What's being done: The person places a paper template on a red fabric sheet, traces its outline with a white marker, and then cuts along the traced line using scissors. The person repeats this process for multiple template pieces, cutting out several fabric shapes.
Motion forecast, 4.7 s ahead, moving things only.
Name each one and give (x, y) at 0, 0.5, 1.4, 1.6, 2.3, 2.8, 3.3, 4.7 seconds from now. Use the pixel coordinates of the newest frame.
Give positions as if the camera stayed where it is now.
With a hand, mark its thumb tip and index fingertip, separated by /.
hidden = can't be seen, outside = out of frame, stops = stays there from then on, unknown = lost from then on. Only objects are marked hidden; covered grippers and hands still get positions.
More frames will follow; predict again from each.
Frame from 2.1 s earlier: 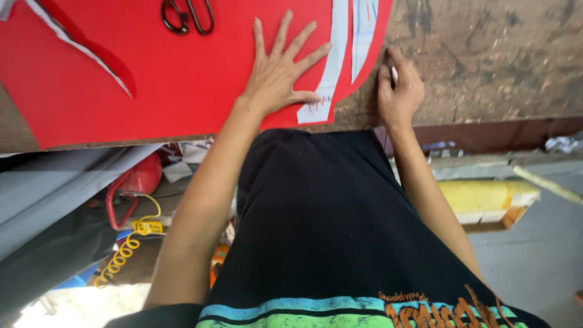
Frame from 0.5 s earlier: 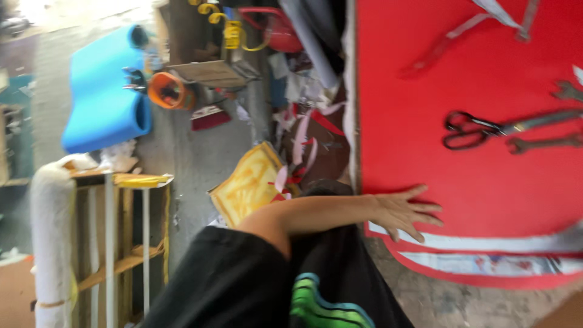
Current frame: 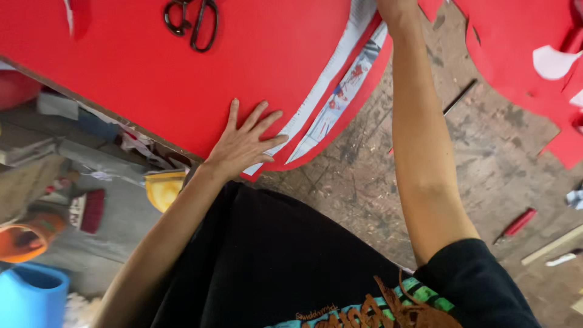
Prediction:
white marker: hidden hidden (339, 177) (317, 183) (268, 160) (270, 163) (268, 164) (257, 161)
long curved white paper template: (335, 62) (335, 62) (335, 62) (335, 62) (315, 104) (317, 105) (312, 113) (316, 115)
left hand: (272, 161)/(287, 135) (265, 148)/(270, 120) (285, 134)/(308, 105) (290, 137)/(318, 114) (301, 113)/(327, 81) (318, 89)/(345, 51) (299, 86)/(321, 62) (324, 88)/(343, 39)

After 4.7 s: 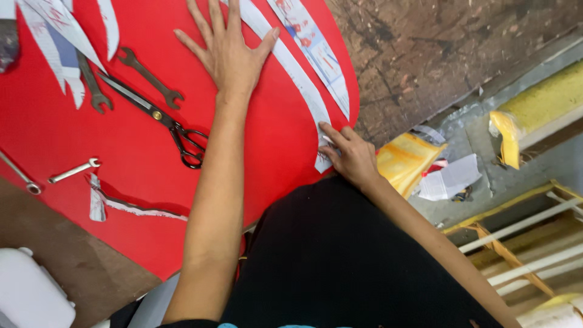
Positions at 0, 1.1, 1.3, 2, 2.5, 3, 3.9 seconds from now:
white marker: (327, 139) (333, 135) (353, 124) (366, 99) (357, 86) (358, 86) (311, 117)
long curved white paper template: (293, 69) (281, 51) stops
dark open-end wrench: (151, 78) (151, 78) (151, 78) (155, 52) outside stops
left hand: (278, 34)/outside (262, 24)/outside (231, 8)/outside (171, 69)/(157, 64) outside (232, 6)/outside (268, 27)/outside
right hand: (320, 150)/(322, 124) (325, 141)/(324, 116) (341, 126)/(340, 108) (352, 100)/(350, 86) (345, 88)/(343, 75) (345, 90)/(341, 77) (311, 123)/(300, 100)

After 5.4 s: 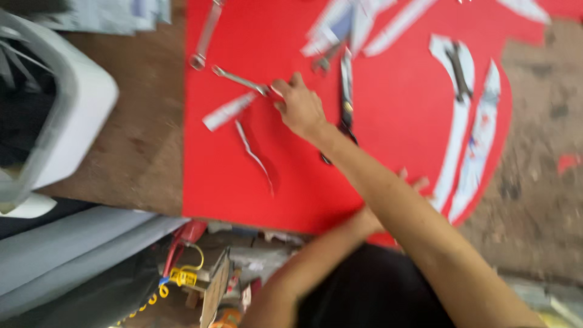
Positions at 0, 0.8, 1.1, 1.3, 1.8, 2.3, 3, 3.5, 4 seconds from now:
white marker: (276, 91) (378, 139) (453, 191) (447, 188) (443, 182) (440, 176) (444, 213) (433, 252) (445, 245)
small silver combination wrench: (240, 80) (365, 118) (445, 170) (446, 166) (445, 171) (451, 166) (443, 168) stops
left hand: (414, 225)/(435, 201) (416, 233)/(435, 208) (408, 236)/(425, 212) (405, 234)/(421, 209) (401, 229)/(417, 209) (402, 230)/(414, 208) (397, 236)/(412, 219) (396, 225)/(410, 212) (390, 200)/(399, 190)
right hand: (278, 107)/(274, 86) (371, 147)/(375, 140) (439, 187)/(442, 184) (437, 186)/(445, 183) (429, 187)/(443, 186) (436, 183)/(444, 175) (437, 212)/(446, 205) (424, 245)/(433, 238) (438, 242)/(438, 241)

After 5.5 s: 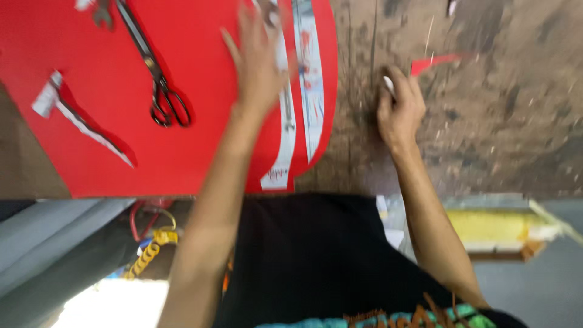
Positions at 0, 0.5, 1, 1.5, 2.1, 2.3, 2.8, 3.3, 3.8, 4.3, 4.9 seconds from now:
white marker: (389, 85) (390, 70) (400, 66) (403, 70) (397, 73) (393, 84) (345, 110) (342, 98) (342, 103) (335, 107) (314, 100)
narrow paper template with colorful print: (310, 68) (309, 48) outside outside stops
leaf-shaped paper template with red writing: hidden outside outside outside (244, 16) (308, 70) (314, 76) (317, 75) (316, 79) (314, 82) (314, 62)
left hand: (304, 65)/(288, 13) (301, 45)/(301, 28) outside outside (253, 34)/(251, 7) (322, 109)/(319, 78) (300, 98)/(302, 74) (316, 93)/(321, 19) unknown
right hand: (383, 88)/(387, 71) (389, 72)/(391, 56) (396, 65)/(401, 52) (401, 65)/(405, 55) (397, 69)/(404, 56) (384, 80)/(392, 73) (339, 109)/(345, 91) (328, 105)/(340, 76) (330, 110)/(340, 85) (327, 119)/(335, 93) (303, 108)/(331, 85)

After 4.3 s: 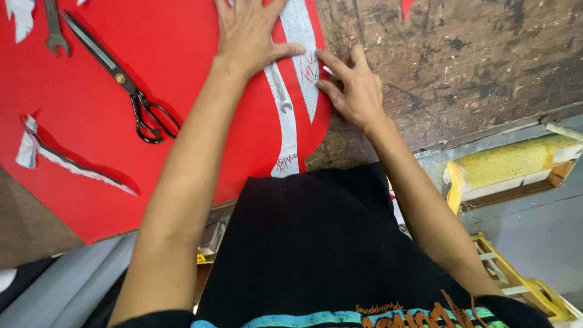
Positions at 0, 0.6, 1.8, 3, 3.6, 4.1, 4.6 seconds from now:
white marker: (328, 70) (304, 69) (325, 92) (317, 94) (357, 108) (378, 69) (401, 26)
leaf-shaped paper template with red writing: (301, 41) (294, 17) (304, 46) (304, 46) (306, 58) (306, 57) (299, 48)
left hand: (303, 50)/outside (291, 25)/outside (300, 48)/outside (302, 56)/outside (303, 66)/(280, 1) (302, 66)/(280, 1) (296, 74)/outside
right hand: (323, 85)/(324, 54) (295, 81)/(317, 47) (314, 93)/(326, 75) (317, 103)/(318, 79) (348, 109)/(355, 85) (322, 114)/(325, 83) (407, 43)/(410, 27)

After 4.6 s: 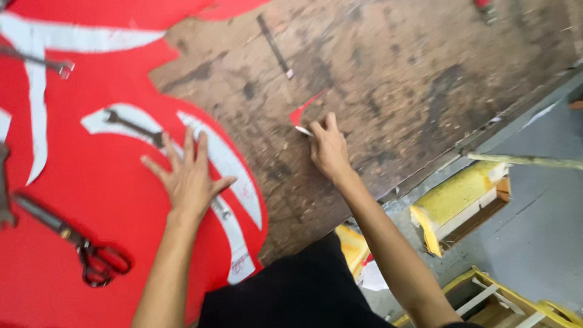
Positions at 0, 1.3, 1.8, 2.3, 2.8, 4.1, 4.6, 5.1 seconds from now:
white marker: (304, 131) (348, 84) (348, 84) (348, 84) (348, 84) (348, 84) (348, 84) hidden
gray open-end wrench: (3, 187) outside outside (226, 167) (225, 165) (225, 186) stops
left hand: (233, 184)/(199, 134) (1, 194)/outside (8, 196)/outside (235, 170)/(233, 167) (228, 167)/(220, 167) (193, 183)/(178, 172) (194, 227)/(185, 214) (91, 228)/(65, 226)
right hand: (313, 141)/(310, 131) (281, 143)/(282, 141) (283, 147)/(284, 143) (283, 148)/(285, 146) (282, 147)/(282, 145) (292, 176)/(292, 174) (349, 130)/(348, 121) (370, 125)/(373, 114)

